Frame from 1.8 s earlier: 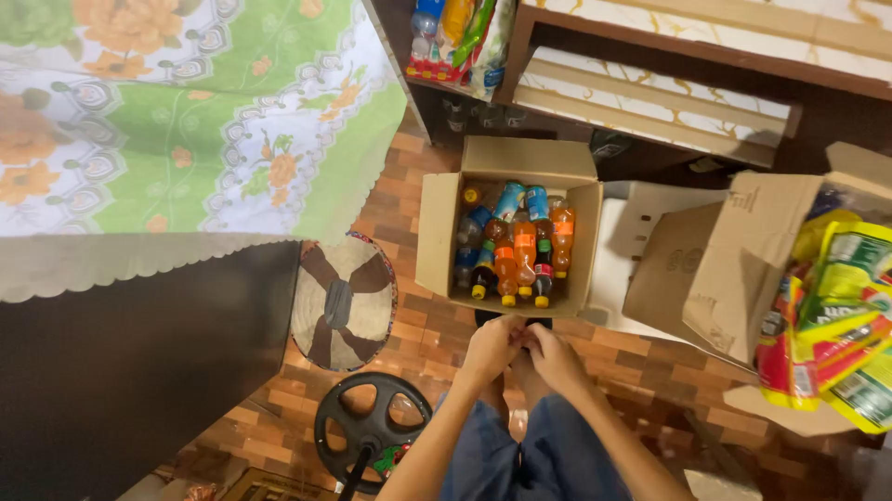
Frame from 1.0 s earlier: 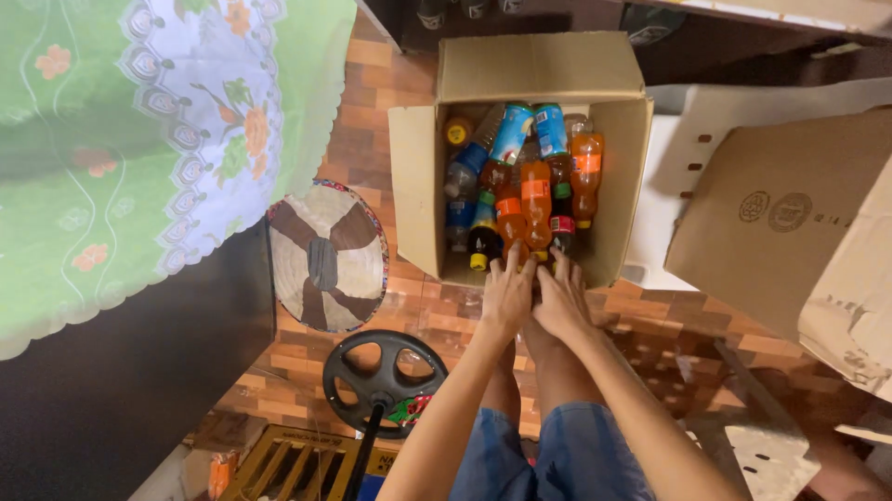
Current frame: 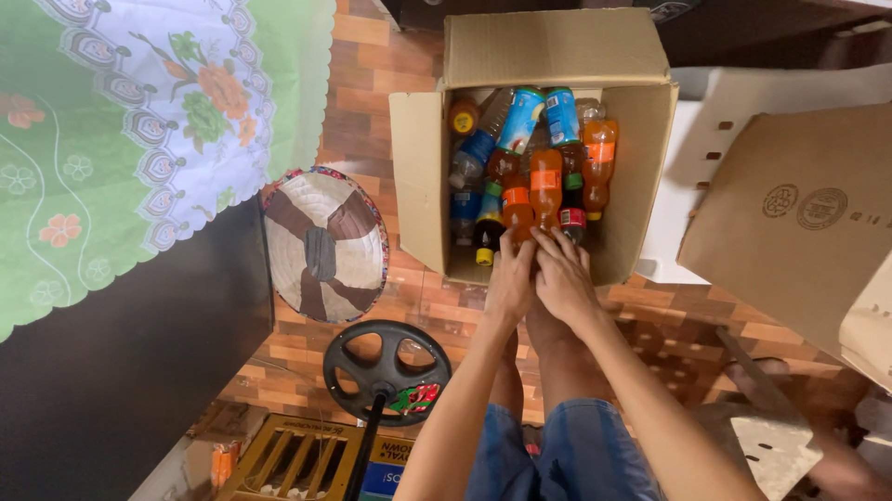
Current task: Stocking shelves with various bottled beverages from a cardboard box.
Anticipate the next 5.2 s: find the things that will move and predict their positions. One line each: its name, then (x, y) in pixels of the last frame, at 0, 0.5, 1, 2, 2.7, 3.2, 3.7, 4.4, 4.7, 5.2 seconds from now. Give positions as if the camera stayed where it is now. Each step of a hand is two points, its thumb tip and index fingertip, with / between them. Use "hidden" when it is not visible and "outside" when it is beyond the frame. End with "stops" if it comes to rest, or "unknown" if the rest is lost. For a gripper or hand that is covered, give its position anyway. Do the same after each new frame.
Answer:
orange soda bottle with yellow cap: (517, 210) (523, 215) (531, 269) (655, 409) (876, 446) hidden hidden hidden hidden hidden
left hand: (533, 268)/(535, 234) (529, 243)/(516, 223) (537, 294)/(518, 275) outside unknown
right hand: (544, 271)/(537, 252) (520, 274)/(536, 224) (527, 310)/(533, 264) outside/(727, 494) outside unknown

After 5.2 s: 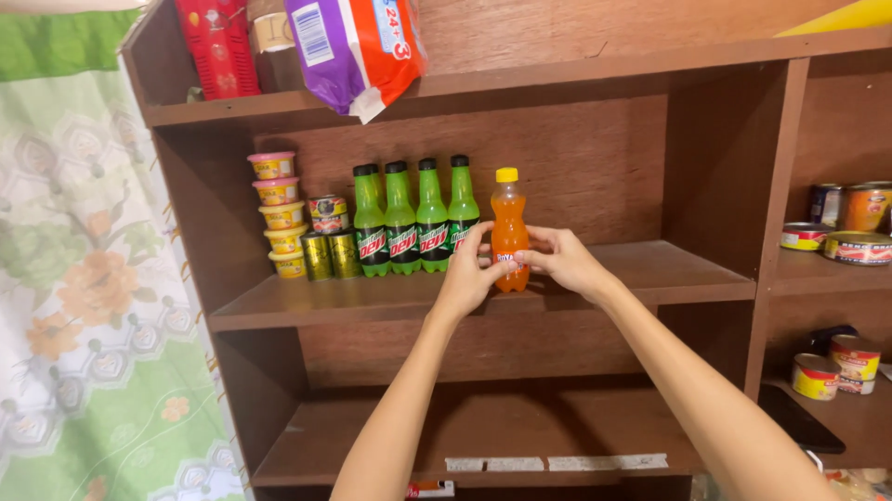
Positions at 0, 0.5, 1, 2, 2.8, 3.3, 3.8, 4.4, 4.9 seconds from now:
orange soda bottle with yellow cap: (509, 232) (513, 218) (511, 212) (504, 209) (497, 208) (496, 205) (495, 206) (499, 203) (503, 217)
left hand: (514, 264)/(493, 223) (521, 247)/(498, 213) (517, 243)/(491, 209) (514, 256)/(502, 242) (512, 260)/(503, 245) (508, 257)/(501, 233) (509, 260)/(502, 237) (509, 250)/(504, 233) (534, 279)/(530, 275)
right hand: (518, 255)/(509, 228) (520, 240)/(515, 221) (517, 235)/(513, 218) (523, 252)/(514, 235) (518, 253)/(508, 244) (519, 253)/(508, 226) (516, 256)/(506, 227) (516, 249)/(508, 228) (542, 280)/(535, 266)

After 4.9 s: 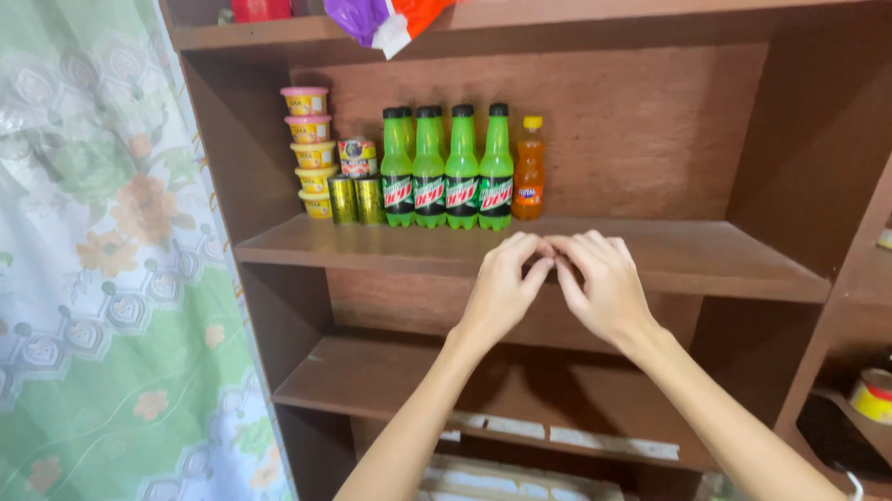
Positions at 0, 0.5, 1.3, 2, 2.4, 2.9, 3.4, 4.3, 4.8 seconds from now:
left hand: (549, 260)/(546, 255) outside outside outside outside outside outside outside outside
right hand: (558, 262)/(553, 245) outside/(505, 493) outside outside outside outside outside outside outside

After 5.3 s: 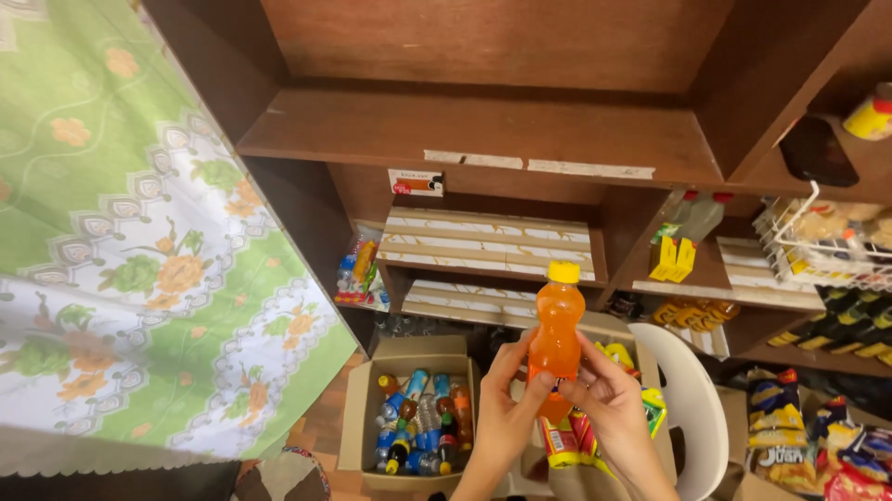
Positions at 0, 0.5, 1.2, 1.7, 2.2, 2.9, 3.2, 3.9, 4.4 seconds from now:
orange soda bottle with yellow cap: (556, 341) (607, 289) outside outside outside outside outside outside outside
left hand: (552, 372)/(539, 327) (581, 319)/(564, 269) (641, 93)/outside outside outside outside outside outside outside
right hand: (567, 387)/(576, 335) (596, 319)/(601, 259) (664, 105)/(668, 16) outside outside outside outside outside outside

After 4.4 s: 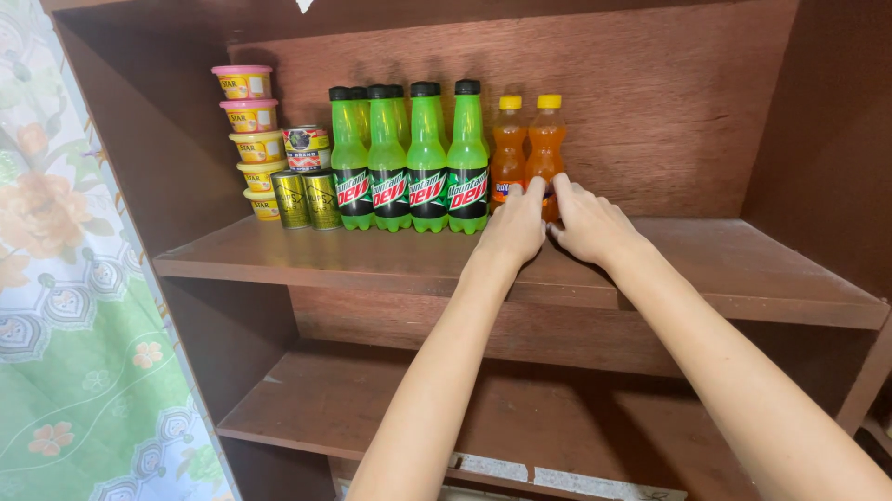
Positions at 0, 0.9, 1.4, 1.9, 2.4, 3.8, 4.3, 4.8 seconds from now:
left hand: (538, 218)/(539, 188) (536, 223)/(542, 214) (555, 229)/(548, 203) (535, 359)/(525, 340) outside outside outside outside
right hand: (550, 226)/(559, 192) (554, 227)/(551, 187) (563, 232)/(569, 203) (550, 370)/(549, 352) outside outside outside outside

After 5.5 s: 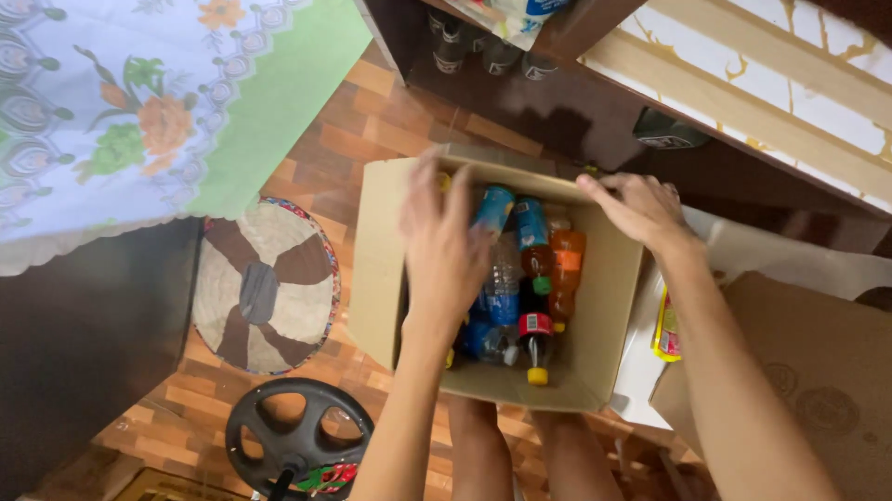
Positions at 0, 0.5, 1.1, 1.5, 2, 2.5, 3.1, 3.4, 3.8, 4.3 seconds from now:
open cardboard box of drinks: (509, 283) (492, 283) (483, 259) (501, 271) (515, 283) (502, 274) stops
green and yellow Datu Puti pouch: hidden (563, 166) (547, 166) (635, 82) (720, 295) (703, 498) hidden outside hidden hidden
red and yellow Datu Puti pouch: (668, 328) (668, 328) (668, 328) (668, 328) (676, 350) outside hidden outside outside hidden
left hand: (485, 226)/(463, 166) (518, 212)/(521, 200) (521, 217)/(520, 201) (536, 189)/(538, 175) (543, 199)/(552, 169) (676, 415)/(678, 397) unknown
right hand: (586, 182)/(599, 186) (574, 158)/(578, 170) (572, 176)/(571, 167) (642, 113)/(658, 113) (676, 322)/(708, 308) outside/(689, 471) outside outside outside unknown

